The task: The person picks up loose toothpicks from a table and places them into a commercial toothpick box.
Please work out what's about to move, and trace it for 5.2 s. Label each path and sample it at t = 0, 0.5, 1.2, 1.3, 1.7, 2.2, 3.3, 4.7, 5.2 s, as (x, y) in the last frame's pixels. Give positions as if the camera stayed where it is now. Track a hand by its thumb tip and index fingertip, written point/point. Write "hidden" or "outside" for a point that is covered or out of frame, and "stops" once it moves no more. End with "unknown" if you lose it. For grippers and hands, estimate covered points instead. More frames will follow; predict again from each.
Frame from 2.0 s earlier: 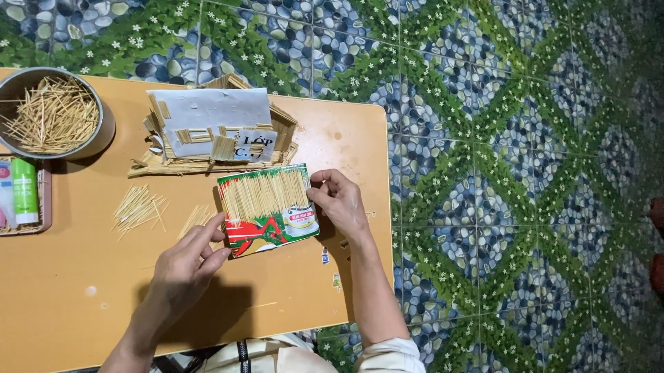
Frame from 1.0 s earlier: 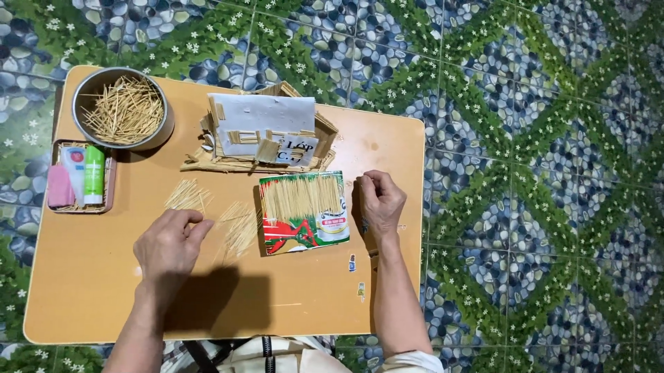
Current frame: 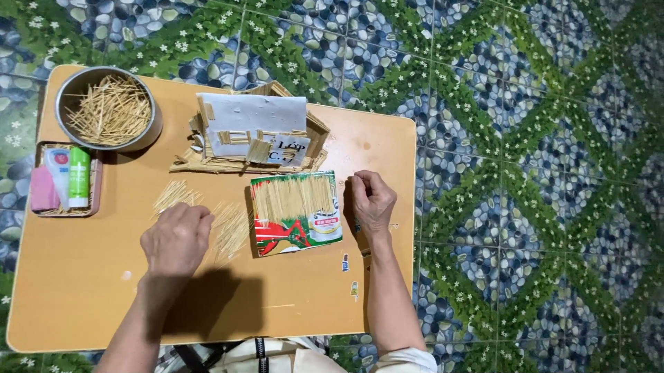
single wooden toothpick: hidden hidden (273, 257) (272, 256) (336, 202) (333, 192) hidden hidden hidden
single wooden toothpick: hidden hidden hidden hidden hidden hidden hidden (276, 258) (343, 191)
left hand: (209, 216)/(205, 219) (209, 224)/(204, 228) (267, 266)/(267, 258) (267, 266)/(268, 255) (247, 253)/(251, 248) (240, 251)/(241, 248) (202, 230)/(195, 226) (266, 273)/(264, 276) (268, 259)/(270, 256)
right hand: (356, 177)/(355, 176) (355, 177)/(354, 177) (280, 258)/(282, 249) (284, 254)/(282, 248) (338, 207)/(336, 202) (339, 202)/(339, 195) (342, 198)/(335, 194) (286, 269)/(285, 253) (343, 209)/(339, 205)

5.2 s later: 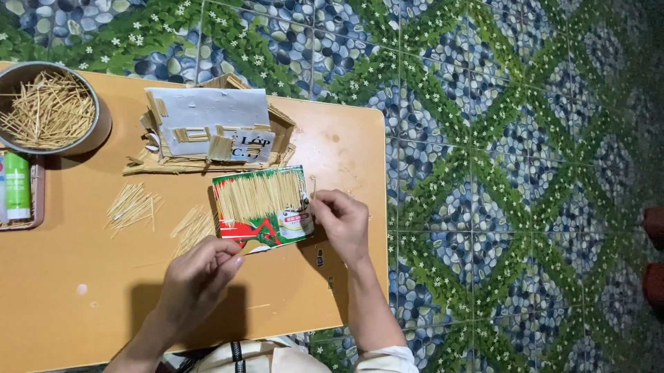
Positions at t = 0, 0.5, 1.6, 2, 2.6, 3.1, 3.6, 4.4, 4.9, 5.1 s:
single wooden toothpick: (313, 186) (306, 190) (322, 185) (326, 184) (325, 184) (315, 194) (305, 195) (302, 189) stops
left hand: (238, 261)/(240, 257) (217, 254)/(220, 251) (221, 248)/(217, 240) (220, 251)/(222, 243) (215, 252)/(218, 240) (207, 251)/(206, 240) stops
right hand: (314, 205)/(311, 200) (312, 196)/(310, 189) (313, 191)/(317, 179) (331, 193)/(334, 199) (332, 196)/(335, 200) (328, 193)/(325, 196) (311, 195)/(311, 200) (303, 194)/(306, 190) stops

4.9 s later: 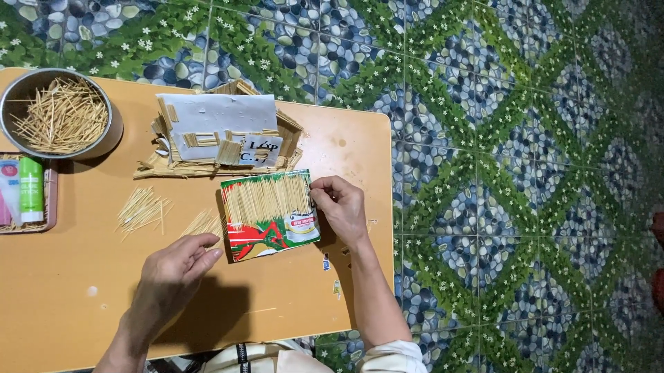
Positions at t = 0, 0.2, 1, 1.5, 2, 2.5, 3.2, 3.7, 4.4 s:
left hand: (215, 255)/(214, 245) (216, 256)/(214, 246) (218, 257)/(218, 245) (217, 258)/(219, 245) (216, 259)/(218, 245) (223, 256)/(223, 226) (215, 255)/(210, 224) (172, 243)/(168, 242) (181, 231)/(162, 223)
right hand: (314, 194)/(311, 190) (311, 195)/(309, 189) (313, 194)/(310, 188) (319, 194)/(312, 185) (317, 196)/(310, 188) (316, 196)/(310, 190) (315, 193)/(309, 188) (340, 161)/(337, 157) (344, 149)/(342, 145)

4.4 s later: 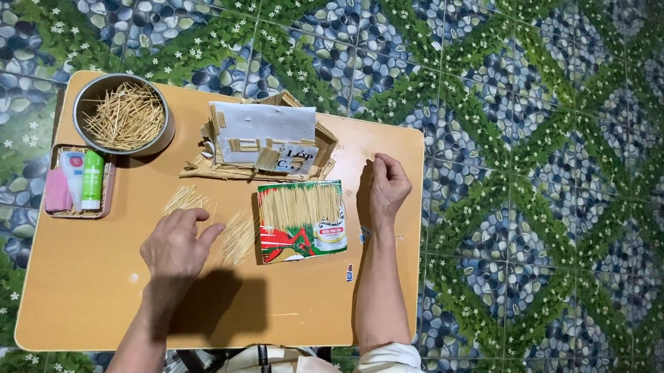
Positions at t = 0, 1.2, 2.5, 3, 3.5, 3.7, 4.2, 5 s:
single wooden toothpick: hidden hidden hidden hidden hidden hidden (282, 225) (338, 197)
left hand: (220, 226)/(205, 217) (212, 228)/(201, 225) (221, 226)/(212, 222) (215, 225)/(209, 228) (220, 225)/(212, 225) (221, 226)/(213, 225) (272, 243)/(271, 246) (242, 238)/(244, 235)
right hand: (379, 162)/(377, 157) (377, 162)/(376, 157) (375, 161)/(375, 156) (375, 161)/(375, 157) (377, 161)/(375, 156) (376, 161)/(375, 156) (295, 228)/(295, 221) (344, 191)/(348, 197)

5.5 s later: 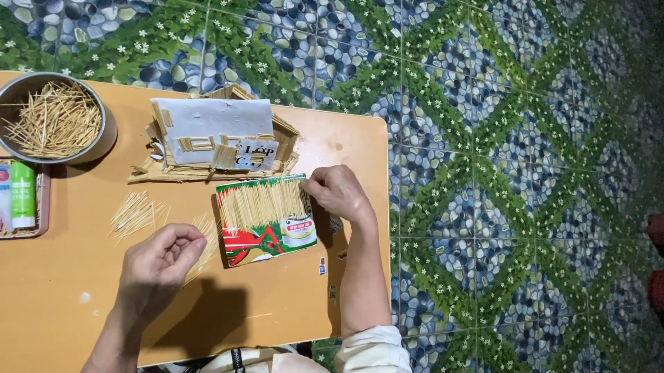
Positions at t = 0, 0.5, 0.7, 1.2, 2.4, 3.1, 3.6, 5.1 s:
small pile of loose toothpicks: (136, 213) (136, 213) (136, 213) (136, 213) (136, 213) (136, 213) (136, 213) (151, 221)
left hand: (200, 248)/(202, 245) (180, 248)/(179, 244) (183, 248)/(183, 244) (196, 249)/(196, 238) (150, 241)/(137, 240) (172, 242)/(151, 235) (130, 235)/(112, 229) (166, 230)/(143, 214)
right hand: (307, 183)/(312, 192) (312, 190)/(307, 181) (313, 189)/(307, 178) (314, 187)/(307, 180) (311, 190)/(313, 185) stops

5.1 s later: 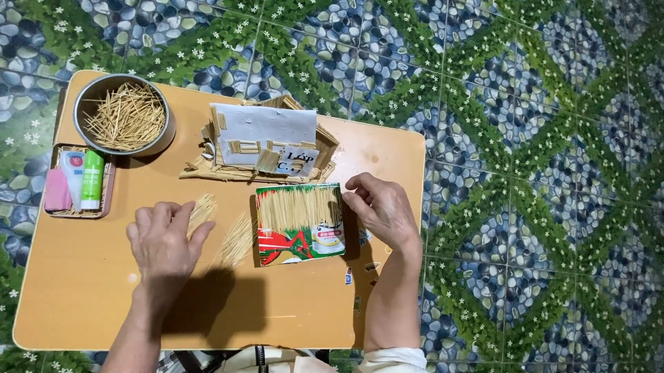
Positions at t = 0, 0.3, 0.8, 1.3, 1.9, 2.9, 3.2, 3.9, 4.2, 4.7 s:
left hand: (211, 222)/(193, 206) (202, 211)/(192, 205) (165, 224)/(168, 207) (177, 227)/(176, 206) (199, 226)/(199, 195) (198, 216)/(188, 202) (190, 221)/(191, 200) (196, 209)/(187, 207) (182, 233)/(180, 193) (184, 226)/(186, 187)

